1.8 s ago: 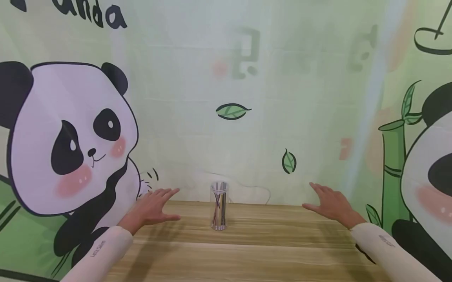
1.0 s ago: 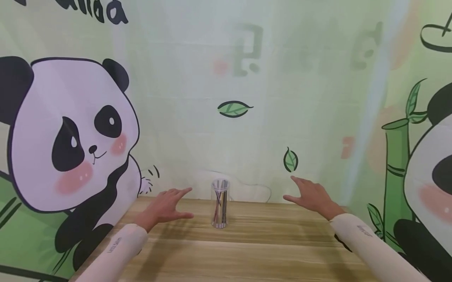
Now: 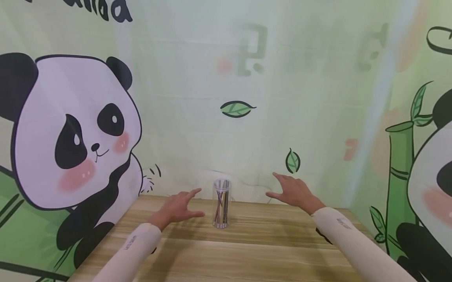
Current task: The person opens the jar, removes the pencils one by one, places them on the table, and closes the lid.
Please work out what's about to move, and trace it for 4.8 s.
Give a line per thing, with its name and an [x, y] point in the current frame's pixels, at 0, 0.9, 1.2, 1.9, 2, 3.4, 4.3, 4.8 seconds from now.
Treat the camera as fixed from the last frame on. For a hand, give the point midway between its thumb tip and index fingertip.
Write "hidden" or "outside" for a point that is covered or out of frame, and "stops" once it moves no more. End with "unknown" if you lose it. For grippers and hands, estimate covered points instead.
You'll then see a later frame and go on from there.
left hand: [203, 196] [207, 196] [209, 195] [213, 192] [214, 192] [218, 192] stops
right hand: [265, 180] [243, 176] [235, 176] [225, 175] [224, 176] [218, 182] [223, 181] [217, 181]

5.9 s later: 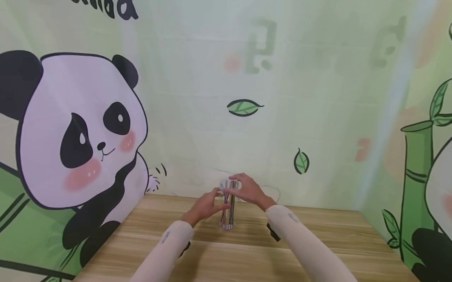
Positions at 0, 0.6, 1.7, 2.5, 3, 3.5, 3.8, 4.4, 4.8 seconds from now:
clear plastic jar lid: [229, 185] [230, 186] [230, 188] [230, 188] [236, 184] [246, 183] [252, 187] [253, 206] [251, 216]
right hand: [225, 180] [224, 182] [225, 183] [224, 183] [229, 179] [239, 179] [244, 183] [244, 200] [244, 209]

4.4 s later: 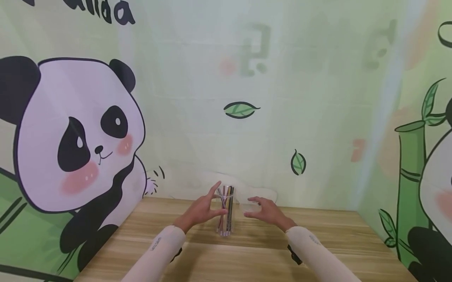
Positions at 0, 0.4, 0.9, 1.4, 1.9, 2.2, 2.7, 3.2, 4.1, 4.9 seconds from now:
clear plastic jar lid: [251, 208] [249, 217] [247, 226] [246, 229] stops
right hand: [242, 201] [242, 210] [242, 218] [242, 222] [242, 222] [244, 216] [245, 204] [244, 192] [232, 182] [227, 184]

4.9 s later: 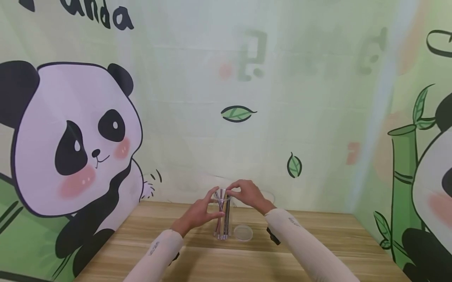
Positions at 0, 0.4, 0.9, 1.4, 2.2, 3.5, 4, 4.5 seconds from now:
yellow pencil: [225, 214] [225, 214] [225, 214] [225, 213] [225, 208] [231, 184] [236, 174] [244, 179]
right hand: [224, 187] [222, 188] [222, 188] [221, 189] [223, 180] [233, 156] [238, 147] [243, 151]

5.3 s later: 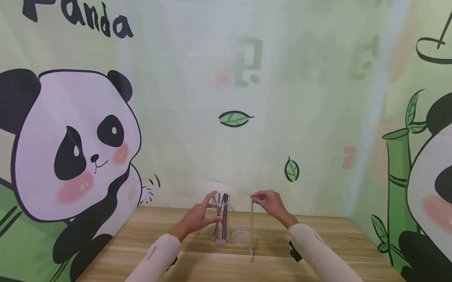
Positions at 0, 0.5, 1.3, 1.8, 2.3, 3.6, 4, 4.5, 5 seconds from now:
yellow pencil: [251, 228] [254, 239] [254, 247] [254, 249] stops
right hand: [248, 194] [249, 205] [250, 216] [250, 219] [251, 218] [250, 194] [245, 189] [238, 186] [231, 187]

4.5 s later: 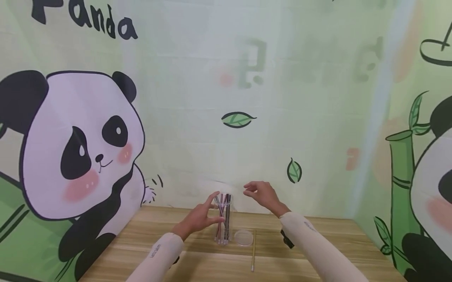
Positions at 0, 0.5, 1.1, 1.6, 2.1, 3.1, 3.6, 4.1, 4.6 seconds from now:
dark striped pencil: hidden hidden hidden hidden hidden [223, 217] [224, 215] [224, 210] [226, 204]
right hand: [240, 186] [234, 187] [227, 189] [224, 190] [222, 191] [221, 192] [222, 189] [223, 183] [224, 180]

